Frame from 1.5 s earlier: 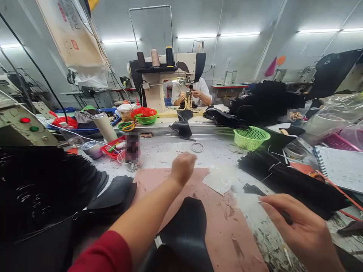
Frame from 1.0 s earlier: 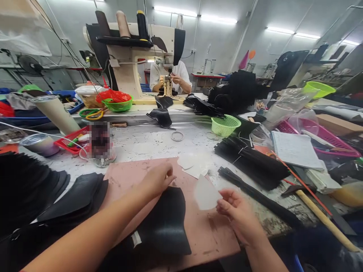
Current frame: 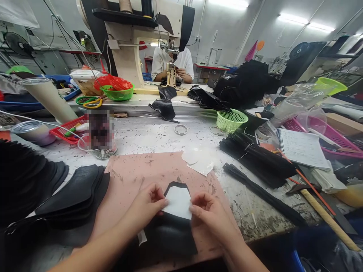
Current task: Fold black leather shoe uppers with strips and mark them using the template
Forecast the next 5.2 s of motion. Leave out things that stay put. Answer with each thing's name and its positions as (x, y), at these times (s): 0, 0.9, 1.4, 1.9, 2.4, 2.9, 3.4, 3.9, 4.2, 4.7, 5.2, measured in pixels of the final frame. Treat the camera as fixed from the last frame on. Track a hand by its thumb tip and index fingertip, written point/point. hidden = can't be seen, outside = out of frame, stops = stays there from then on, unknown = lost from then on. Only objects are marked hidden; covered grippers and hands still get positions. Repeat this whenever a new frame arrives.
black leather shoe upper: (164, 238) (164, 238) (164, 238) (157, 233) (145, 209) (142, 235) (147, 250) stops
white reinforcement patch: (178, 202) (177, 197) (171, 197) (174, 202) (184, 188) (193, 197) (194, 204) stops
white reinforcement patch: hidden hidden hidden hidden hidden (191, 161) (198, 174) (128, 265) outside outside outside
left hand: (170, 200)/(161, 198) (167, 196)/(162, 196) (159, 203)/(163, 201) (143, 224)/(145, 229) (148, 217)/(151, 216) outside outside outside outside outside outside
right hand: (188, 206)/(190, 202) (186, 201)/(180, 199) (178, 197)/(171, 193) (187, 175)/(184, 177) (192, 159)/(195, 153) (188, 155)/(190, 154) (199, 162)/(199, 163) (137, 255)/(144, 249) outside outside/(114, 268) outside/(120, 269)

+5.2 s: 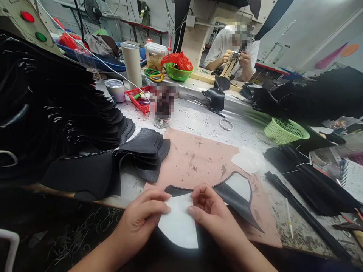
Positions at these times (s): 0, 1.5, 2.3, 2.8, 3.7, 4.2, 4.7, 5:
black leather shoe upper: (216, 196) (216, 196) (216, 196) (206, 168) (196, 138) stops
white reinforcement patch: (239, 185) (239, 185) (239, 185) (227, 156) (213, 122) stops
white reinforcement patch: (179, 221) (176, 207) (178, 139) stops
black zipper strip: hidden hidden hidden hidden (295, 184) (334, 197) outside (351, 223)
left hand: (160, 207)/(168, 207) (162, 200)/(163, 208) (156, 218)/(166, 206) unknown
right hand: (188, 204)/(193, 200) (188, 197)/(181, 196) (175, 232)/(192, 199) (296, 185)/(293, 183) (298, 181)/(290, 178) (355, 187)/(343, 184) outside (343, 230)/(343, 217)

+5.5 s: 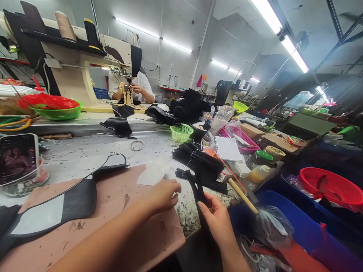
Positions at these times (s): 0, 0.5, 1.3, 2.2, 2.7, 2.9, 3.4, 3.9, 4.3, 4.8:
white reinforcement patch: (40, 216) (40, 216) (40, 216) (40, 216) (40, 216) (40, 216) (40, 216) (40, 216) (40, 216) (33, 230)
black zipper strip: (202, 208) (173, 224) (162, 238) (165, 224) (120, 235) (119, 241) (112, 267) (113, 266) outside outside
left hand: (182, 197)/(181, 197) (173, 220)/(169, 227) (154, 240)/(148, 242) (146, 232)/(136, 245) (116, 227)/(115, 227) (112, 232)/(111, 229) outside outside (69, 244)/(66, 250) (98, 196)/(95, 196)
right hand: (198, 202)/(198, 192) (176, 217)/(173, 216) (160, 237)/(161, 236) (196, 217)/(194, 205) (204, 177)/(202, 167) (171, 201)/(169, 189) (120, 261)/outside outside/(102, 271) outside (144, 199)/(141, 199)

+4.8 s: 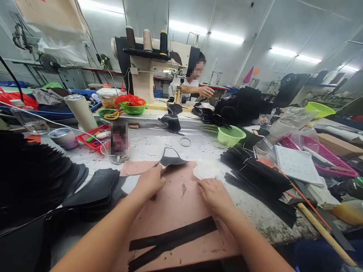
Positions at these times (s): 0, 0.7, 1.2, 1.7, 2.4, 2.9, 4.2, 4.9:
black leather shoe upper: (156, 170) (162, 184) (160, 193) (165, 195) (163, 211) (160, 215) (163, 212) (158, 211)
left hand: (166, 173)/(163, 173) (158, 180)/(156, 175) (157, 205)/(153, 196) (144, 213)/(145, 210) outside/(146, 266) outside/(146, 263) outside/(146, 263) outside/(149, 266)
right hand: (200, 186)/(196, 186) (180, 202)/(164, 188) (164, 211)/(163, 209) (168, 215)/(168, 231) (163, 250)/(158, 250) (159, 245)/(160, 256) (159, 243)/(161, 253) (166, 238)/(164, 232)

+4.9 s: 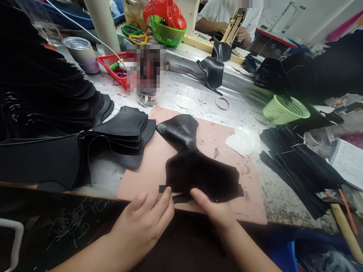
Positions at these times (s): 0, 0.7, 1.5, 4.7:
black zipper strip: (184, 197) (195, 197) (204, 195) (179, 212)
left hand: (165, 211)/(172, 201) (175, 210)/(178, 192) (185, 210)/(188, 191) (187, 184)/(181, 176)
right hand: (195, 186)/(189, 180) (211, 184)/(210, 182) (212, 190)/(207, 190) (196, 199)/(192, 178)

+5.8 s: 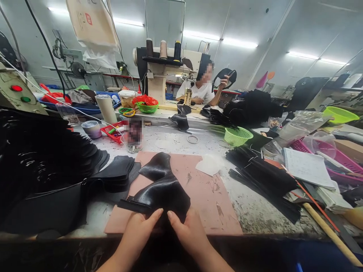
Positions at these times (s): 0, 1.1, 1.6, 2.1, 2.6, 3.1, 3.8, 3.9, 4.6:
left hand: (165, 207)/(161, 211) (172, 216)/(168, 207) (171, 214)/(168, 212) (173, 217)/(169, 206) (172, 215)/(172, 210) (173, 214)/(172, 207) (175, 220)/(173, 209) (175, 221)/(173, 209) (176, 223)/(178, 216)
right hand: (170, 210)/(165, 207) (173, 216)/(170, 204) (176, 219)/(175, 221) (175, 218)/(178, 223) (175, 217)/(181, 225) (176, 224)/(178, 225) (181, 227)/(183, 223) (182, 227)/(184, 218) (182, 228)/(186, 215)

